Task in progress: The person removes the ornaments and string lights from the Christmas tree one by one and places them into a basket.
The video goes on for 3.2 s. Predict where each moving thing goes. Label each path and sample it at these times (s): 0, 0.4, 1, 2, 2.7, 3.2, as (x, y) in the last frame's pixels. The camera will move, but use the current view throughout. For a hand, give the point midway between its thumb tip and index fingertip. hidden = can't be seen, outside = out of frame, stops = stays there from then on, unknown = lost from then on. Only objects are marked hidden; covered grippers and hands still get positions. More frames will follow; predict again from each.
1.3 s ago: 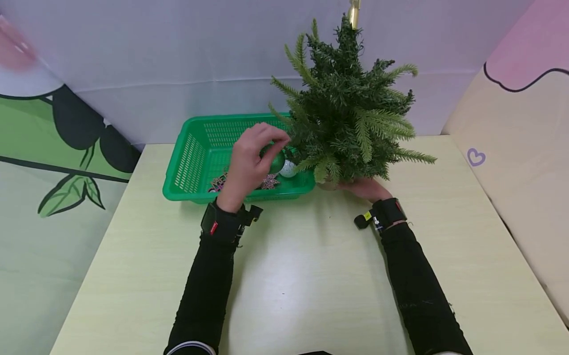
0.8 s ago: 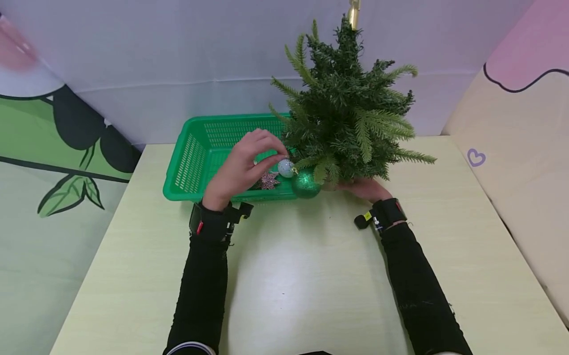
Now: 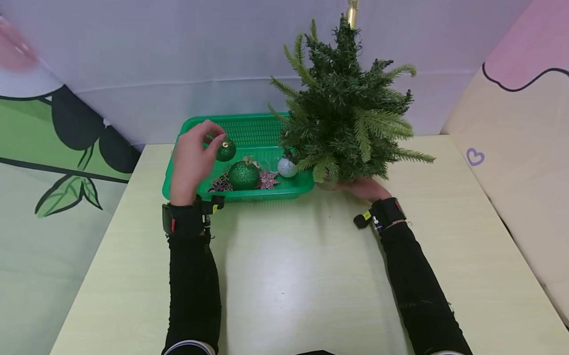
small green glitter ball ornament: (226, 150) (219, 165) (214, 181) (211, 185) hidden hidden
left hand: (218, 135) (207, 150) (207, 166) (220, 145) (232, 146) (243, 134)
right hand: (334, 180) (333, 180) (333, 180) (326, 171) (321, 171) unknown

